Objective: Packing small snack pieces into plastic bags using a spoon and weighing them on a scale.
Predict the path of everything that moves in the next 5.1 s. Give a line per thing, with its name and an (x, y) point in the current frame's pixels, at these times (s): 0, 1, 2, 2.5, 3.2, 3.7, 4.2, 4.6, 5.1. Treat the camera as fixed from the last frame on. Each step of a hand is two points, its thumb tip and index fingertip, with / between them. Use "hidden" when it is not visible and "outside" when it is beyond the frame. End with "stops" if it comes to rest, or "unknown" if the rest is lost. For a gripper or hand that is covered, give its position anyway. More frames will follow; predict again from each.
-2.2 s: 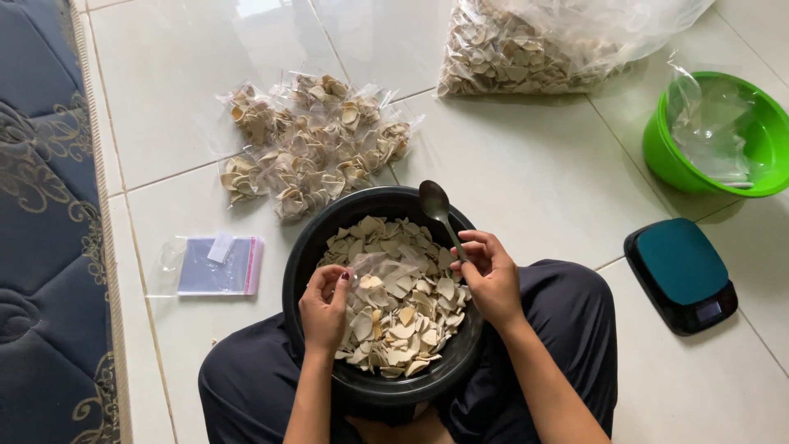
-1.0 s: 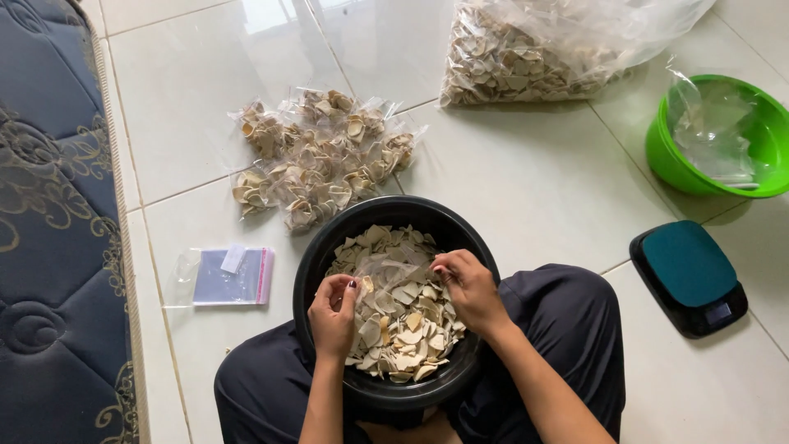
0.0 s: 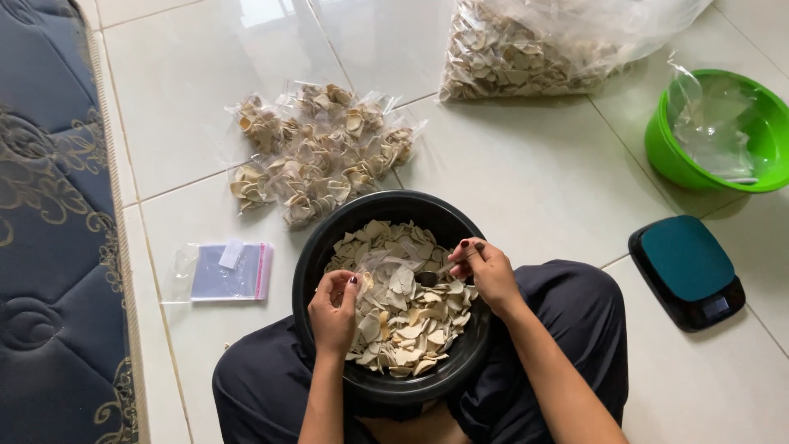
metal spoon: (446, 268) (413, 300) (464, 251) (452, 239) (472, 257) (449, 276) (445, 287) (441, 292) (448, 282)
small clear plastic snack bag: (381, 271) (384, 269) (374, 264) (378, 271) (369, 273) (368, 276) (368, 276) (339, 264) (336, 256)
left hand: (354, 282)/(354, 278) (357, 277)/(359, 273) (352, 275)/(350, 270) (351, 277)/(352, 272) (336, 270)/(341, 266) (337, 270)/(342, 268) (338, 271)/(343, 267) (320, 275)/(328, 268) (322, 274)/(333, 262)
right hand: (463, 238)/(449, 259) (432, 274)/(424, 289) (524, 226)/(509, 238) (514, 229)/(493, 235) (516, 226)/(497, 240) (459, 244)/(453, 263) (448, 255)/(443, 277) (445, 260)/(440, 281) (472, 241)/(462, 260)

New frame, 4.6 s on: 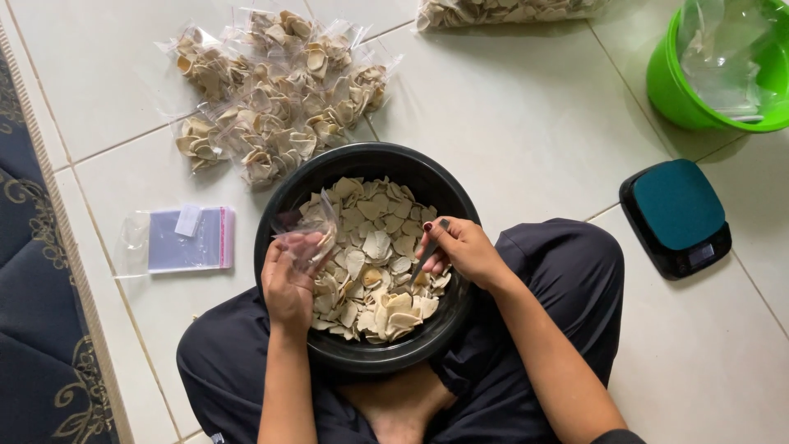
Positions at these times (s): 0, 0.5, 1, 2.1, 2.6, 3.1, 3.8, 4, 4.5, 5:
metal spoon: (423, 258) (431, 246) (462, 216) (408, 219) (424, 217) (424, 212) (405, 238) (404, 240) (403, 249) (402, 248)
small clear plastic snack bag: (308, 232) (303, 225) (344, 248) (364, 246) (313, 228) (296, 239) stops
left hand: (288, 246)/(296, 238) (287, 247)/(301, 230) (349, 261)/(327, 249) (351, 258)/(344, 245) (306, 256)/(301, 231) (299, 251)/(281, 222) (242, 261)/(271, 213) (231, 266)/(266, 213) (247, 258)/(263, 212) (240, 253)/(262, 213)
right hand: (427, 223)/(422, 246) (456, 200)/(445, 222) (516, 182)/(498, 198) (485, 199)/(457, 208) (477, 191)/(455, 201) (471, 193)/(447, 203) (433, 208)/(416, 227) (434, 209)/(416, 226) (426, 217)/(410, 236) (430, 214)/(414, 232)

